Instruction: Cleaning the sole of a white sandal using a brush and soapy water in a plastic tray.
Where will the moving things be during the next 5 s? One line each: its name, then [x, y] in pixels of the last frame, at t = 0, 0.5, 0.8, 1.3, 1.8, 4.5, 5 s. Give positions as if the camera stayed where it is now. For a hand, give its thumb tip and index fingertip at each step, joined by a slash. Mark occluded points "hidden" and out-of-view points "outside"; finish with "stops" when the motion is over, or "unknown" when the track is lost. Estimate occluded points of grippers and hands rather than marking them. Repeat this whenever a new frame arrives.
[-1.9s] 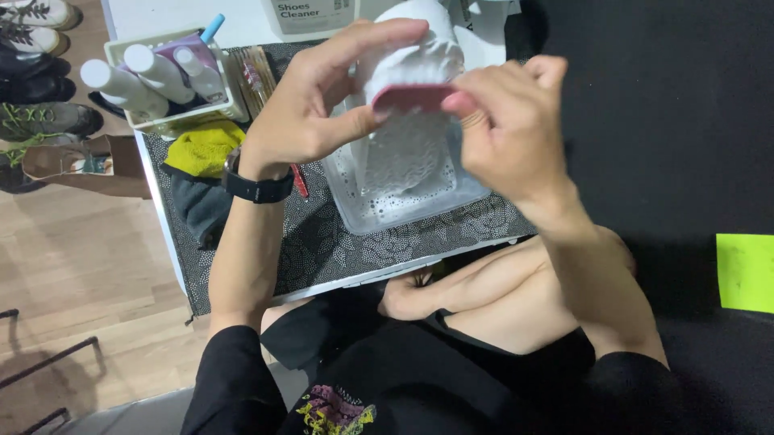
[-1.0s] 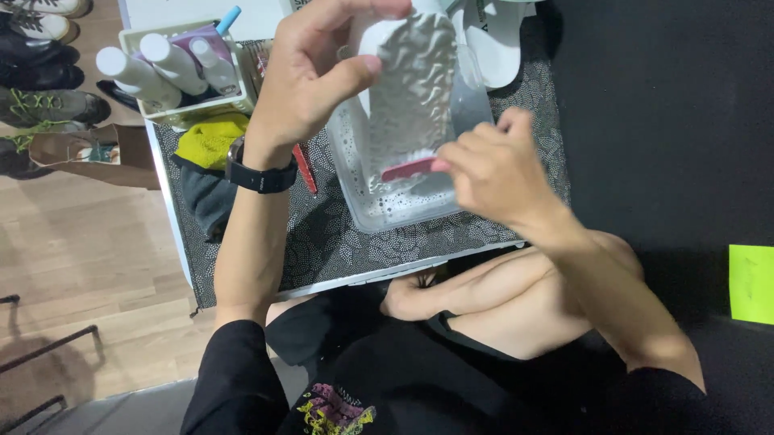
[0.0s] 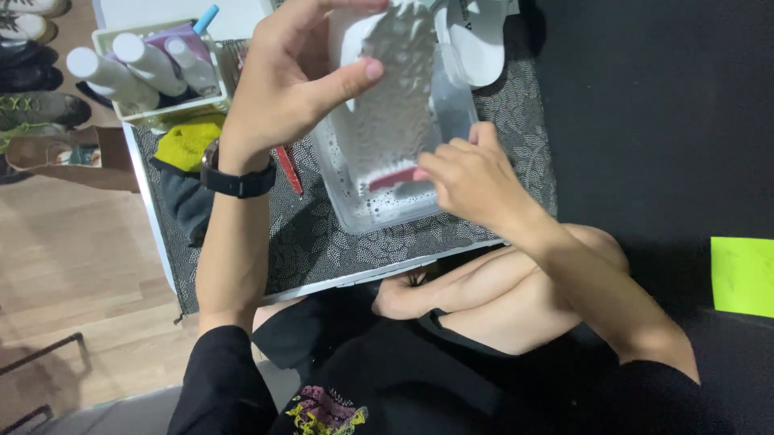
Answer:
white sandal with wavy sole: [392, 94] [392, 98] [401, 100] [398, 124] [394, 104] [389, 51] [400, 81]
pink scrub brush: [423, 172] [416, 176] [436, 115] [462, 101] [457, 116] [421, 124] [447, 147]
left hand: [381, 77]/[379, 7] [384, 81]/[382, 9] [383, 86]/[384, 20] [381, 88]/[383, 24] [370, 89]/[373, 28] [356, 34]/outside [371, 50]/outside
right hand: [430, 160]/[427, 167] [416, 159]/[420, 162] [434, 107]/[439, 118] [452, 90]/[461, 107] [460, 99]/[458, 113] [415, 118]/[420, 111] [437, 139]/[450, 138]

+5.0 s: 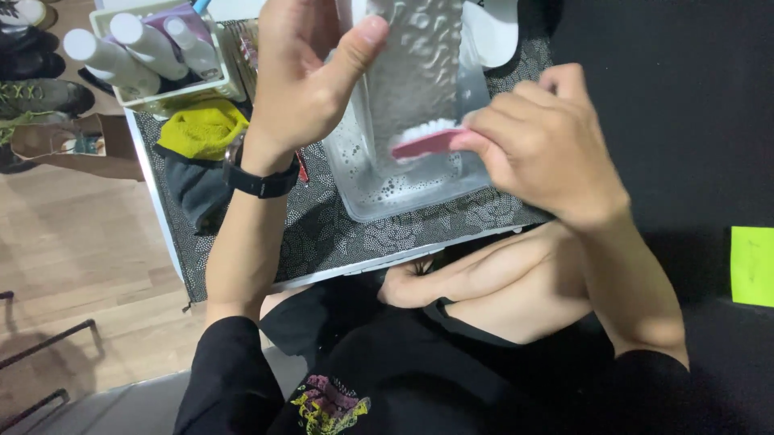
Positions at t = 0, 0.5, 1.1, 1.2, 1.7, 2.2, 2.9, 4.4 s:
white sandal with wavy sole: [411, 66] [405, 76] [413, 81] [412, 81] [407, 78] [411, 87] [414, 88] [407, 83]
pink scrub brush: [460, 138] [425, 149] [433, 127] [412, 159] [417, 158] [442, 119] [436, 121] [408, 142]
left hand: [382, 32]/outside [369, 24]/outside [387, 43]/[386, 15] [385, 44]/[386, 19] [378, 33]/[377, 10] [381, 38]/[377, 21] [379, 57]/outside [386, 58]/outside
right hand: [449, 129]/[463, 128] [417, 137]/[429, 141] [425, 120]/[439, 113] [412, 153]/[420, 147] [423, 149]/[423, 146] [443, 108]/[453, 100] [428, 121]/[474, 88] [403, 136]/[413, 120]

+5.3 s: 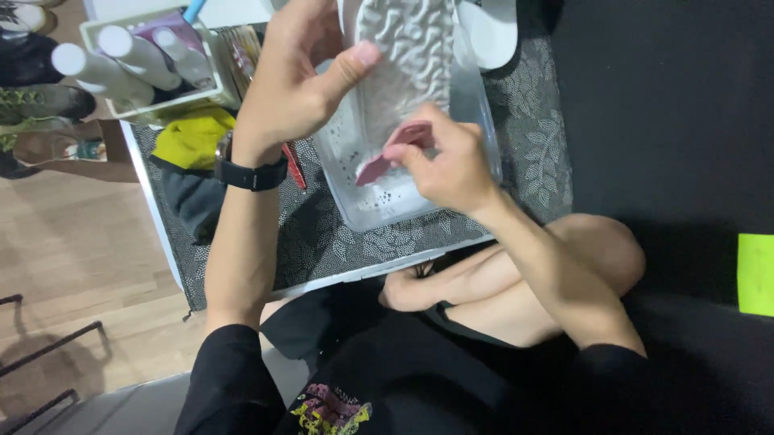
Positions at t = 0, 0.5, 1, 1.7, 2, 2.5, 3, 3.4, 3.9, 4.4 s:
white sandal with wavy sole: [404, 80] [416, 83] [404, 85] [404, 90] [406, 85] [401, 90] [396, 87] [397, 97] [396, 90] [398, 84]
pink scrub brush: [393, 150] [467, 100] [433, 141] [482, 107] [487, 105] [472, 119] [453, 133] [441, 126] [441, 124] [430, 120]
left hand: [382, 56]/outside [390, 62]/[379, 33] [378, 62]/outside [371, 65]/[370, 7] [374, 70]/[366, 5] [373, 77]/outside [368, 73]/outside [369, 75]/[361, 7] [367, 67]/[355, 2] [373, 70]/outside
right hand: [390, 150]/[395, 136] [459, 93]/[499, 75] [436, 136]/[452, 110] [487, 90]/[531, 78] [492, 94]/[525, 75] [478, 115]/[479, 99] [460, 126]/[458, 112] [444, 119]/[456, 105] [445, 115]/[469, 101] [450, 106]/[461, 89]

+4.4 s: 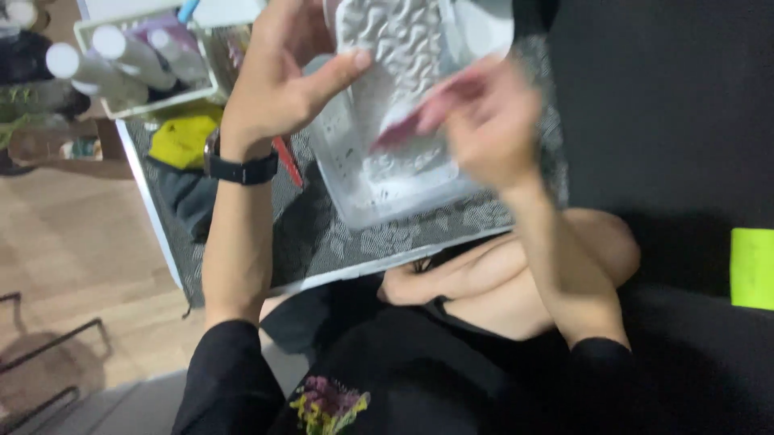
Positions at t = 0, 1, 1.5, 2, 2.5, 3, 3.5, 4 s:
white sandal with wavy sole: [394, 80] [397, 70] [405, 65] [409, 80] [412, 87] [408, 87] [415, 98] [415, 97]
pink scrub brush: [426, 116] [397, 145] [400, 139] [419, 124] [434, 98] [466, 77] [489, 32] [451, 54]
left hand: [369, 67]/outside [377, 69]/outside [380, 70]/outside [383, 76]/outside [386, 88]/outside [386, 92]/[384, 26] [392, 88]/[394, 16] [394, 90]/[398, 13]
right hand: [445, 102]/[456, 85] [404, 135]/[413, 126] [406, 132]/[417, 118] [428, 111]/[443, 96] [442, 83]/[468, 63] [484, 59]/[524, 16] [515, 4]/outside [463, 34]/[487, 15]

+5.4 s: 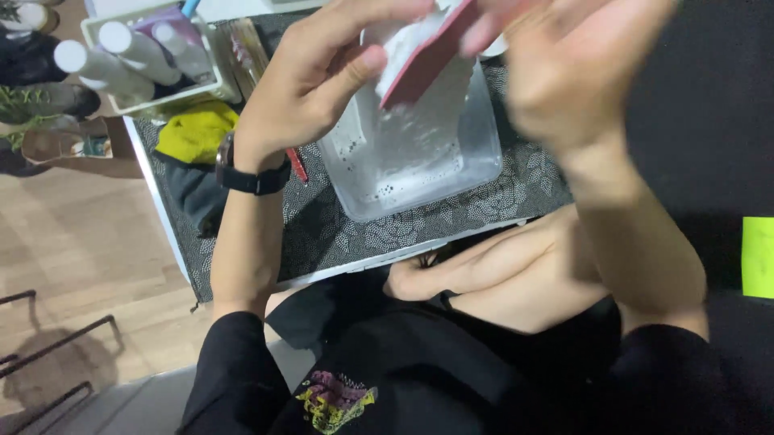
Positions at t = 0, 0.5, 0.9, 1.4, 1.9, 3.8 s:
pink scrub brush: [460, 27] [451, 35] [471, 38] [492, 42] [471, 76] [486, 10]
left hand: [389, 58]/[412, 12] [390, 61]/[413, 16] [394, 74]/[411, 9] [407, 78]/[407, 7] [396, 69]/outside [401, 71]/outside

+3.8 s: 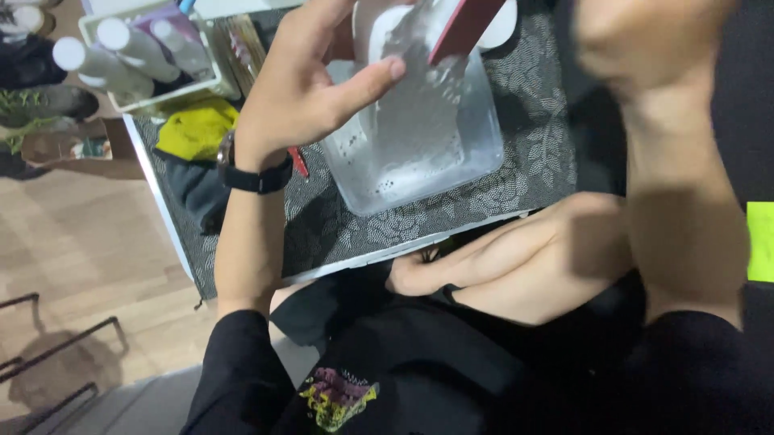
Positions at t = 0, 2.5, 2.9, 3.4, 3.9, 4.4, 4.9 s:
pink scrub brush: [484, 10] hidden [416, 128] [459, 76] [505, 30] [461, 116] [456, 140]
left hand: [400, 71]/outside [386, 54]/[410, 5] [380, 52]/[407, 1] [401, 80]/[405, 6] [390, 89]/[401, 6] [380, 87]/[385, 3] [370, 83]/outside

